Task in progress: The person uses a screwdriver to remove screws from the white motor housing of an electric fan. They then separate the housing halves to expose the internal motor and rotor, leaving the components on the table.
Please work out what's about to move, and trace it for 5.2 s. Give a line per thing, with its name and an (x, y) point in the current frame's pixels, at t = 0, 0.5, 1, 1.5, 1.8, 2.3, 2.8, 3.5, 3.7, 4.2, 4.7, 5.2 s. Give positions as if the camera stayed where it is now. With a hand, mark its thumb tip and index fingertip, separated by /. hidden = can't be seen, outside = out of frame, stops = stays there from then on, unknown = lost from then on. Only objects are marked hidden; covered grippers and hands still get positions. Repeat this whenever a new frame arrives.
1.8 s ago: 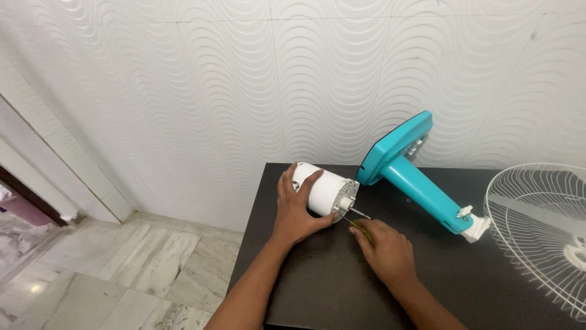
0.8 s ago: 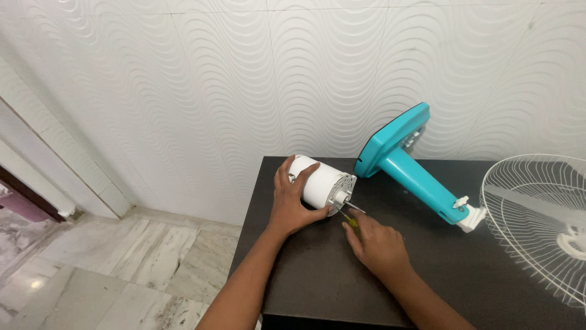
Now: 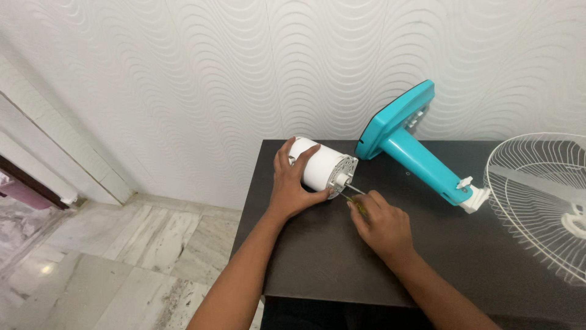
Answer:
right hand: (351, 207)/(358, 201) (348, 209)/(354, 200) (349, 211)/(352, 200) (348, 209)/(356, 192) (351, 211)/(351, 201) (349, 212)/(353, 199) (348, 209)/(354, 199) (352, 218)/(349, 201) (348, 211)/(351, 201) (347, 213)/(350, 201) (351, 216)/(349, 203) (348, 221)/(353, 203)

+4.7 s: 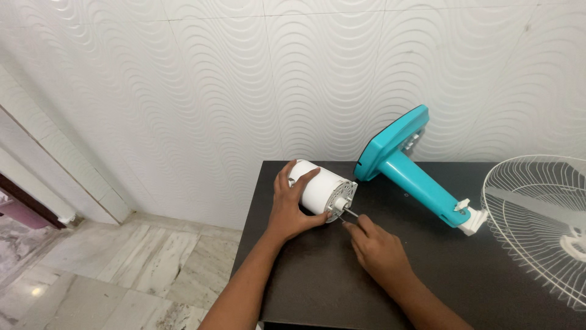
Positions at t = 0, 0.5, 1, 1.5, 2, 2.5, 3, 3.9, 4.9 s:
left hand: (330, 219)/(318, 172) (331, 219)/(319, 173) (331, 220)/(319, 173) (333, 221)/(319, 174) (335, 222)/(320, 174) (332, 232)/(338, 180) (325, 224)/(339, 179) stops

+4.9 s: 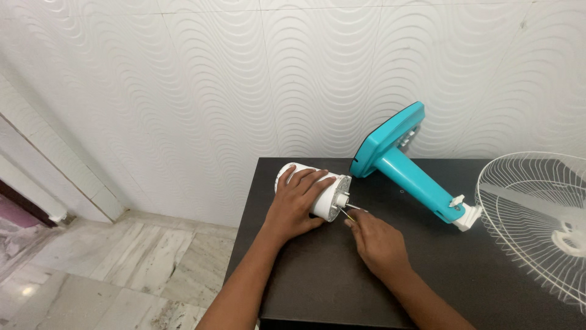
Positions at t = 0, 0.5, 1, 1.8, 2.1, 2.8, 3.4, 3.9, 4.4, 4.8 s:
yellow-handled screwdriver: (351, 218) (349, 226) (350, 225) (344, 224) (347, 222) (346, 224) (347, 225) (346, 227) (363, 233) (453, 243)
left hand: (325, 221)/(333, 178) (328, 225)/(338, 184) (328, 227)/(339, 184) (331, 225)/(339, 185) (331, 226)/(340, 183) (329, 224)/(338, 184) (332, 226)/(341, 187) (332, 227)/(342, 186) (332, 228)/(342, 186) (344, 237)/(355, 189)
right hand: (346, 223)/(351, 210) (346, 229)/(346, 217) (347, 229)/(350, 219) (347, 229)/(348, 215) (345, 227)/(350, 216) (343, 228)/(348, 215) (347, 228)/(348, 218) (346, 233)/(352, 222) (364, 244)/(374, 246) (434, 249)/(434, 241)

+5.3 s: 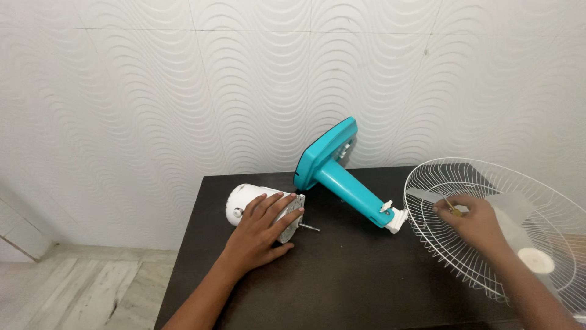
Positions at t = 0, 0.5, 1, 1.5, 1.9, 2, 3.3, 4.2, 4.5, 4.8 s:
white fan motor housing: (262, 210) (263, 210) (265, 210) (265, 210) (270, 206) (269, 205) (269, 201) (274, 203) (277, 206) (278, 207)
yellow-handled screwdriver: (455, 211) (439, 212) (436, 214) (411, 198) (323, 224) (325, 222) (320, 225) hidden hidden hidden
white perforated motor cover plate: (291, 220) (293, 219) (294, 218) (296, 217) (290, 223) (289, 222) (289, 218) (299, 214) (300, 218) (305, 218)
left hand: (292, 248)/(301, 210) (291, 248)/(302, 209) (291, 248)/(302, 207) (293, 237)/(287, 194) (277, 239)/(289, 202) (275, 237)/(287, 201) (281, 230)/(261, 224) (255, 204)/(244, 176) (272, 213)/(253, 180) (274, 215)/(250, 180)
right hand: (437, 212)/(439, 211) (424, 213)/(428, 210) (425, 219)/(432, 214) (403, 198)/(393, 192) (304, 228)/(310, 198) (304, 226)/(312, 198) (294, 248)/(303, 200) (286, 242)/(295, 198) (290, 250)/(292, 200) (291, 243)/(297, 197)

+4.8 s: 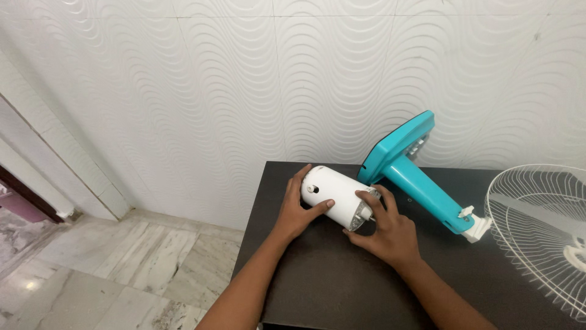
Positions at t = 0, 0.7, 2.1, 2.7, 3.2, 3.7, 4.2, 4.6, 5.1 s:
white fan motor housing: (337, 196) (353, 203) (328, 200) (329, 205) (331, 199) (330, 197) (326, 194) stops
yellow-handled screwdriver: hidden (400, 221) (379, 223) (369, 208) (381, 213) (380, 214) (383, 219) (387, 214) (394, 212)
white perforated motor cover plate: (364, 211) hidden (344, 224) (344, 230) (347, 229) (348, 223) (351, 228) (357, 225) (376, 236)
left hand: (332, 204)/(310, 167) (340, 230)/(324, 166) (334, 203)/(346, 186) (338, 204)/(351, 197) (340, 210)/(348, 196) (343, 206)/(347, 188) (340, 204)/(342, 186) (339, 202)/(342, 184) (342, 220)/(341, 186)
right hand: (347, 234)/(359, 189) (382, 222)/(386, 188) (357, 223)/(357, 198) (350, 221)/(356, 209) (358, 226)/(364, 212) (360, 218)/(364, 208) (367, 225)/(362, 219) (374, 219)/(369, 216) (390, 224)/(378, 216)

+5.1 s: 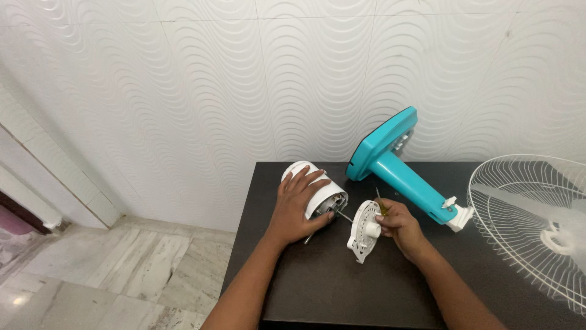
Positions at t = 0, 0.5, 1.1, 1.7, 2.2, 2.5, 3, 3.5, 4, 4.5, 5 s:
white fan motor housing: (313, 191) (310, 190) (309, 190) (316, 189) (322, 203) (322, 206) (328, 209) (331, 201) (331, 204) (336, 205) (324, 207)
yellow-handled screwdriver: (382, 206) hidden hidden (380, 227) (389, 219) (393, 218) (400, 220) (390, 220) (378, 225) (384, 221) (384, 229)
white perforated motor cover plate: (365, 230) (504, 178) (518, 192) (526, 192) stops
left hand: (332, 216)/(329, 183) (329, 211)/(326, 180) (333, 211)/(324, 178) (304, 186)/(292, 165) (298, 180)/(289, 178) (316, 206)/(305, 175) (312, 221)/(301, 171) (326, 226)/(309, 175) (324, 231)/(308, 179) (327, 230)/(312, 180) (310, 233)/(304, 179)
right hand: (378, 218)/(367, 211) (531, 187)/(535, 183) (543, 205)/(542, 207) (363, 223)/(364, 212) (374, 214)/(372, 211) (375, 212)/(371, 209) (382, 212)/(378, 208) (364, 219)/(373, 202) (361, 236)/(372, 199) (373, 232)/(374, 196) (361, 233)/(367, 208)

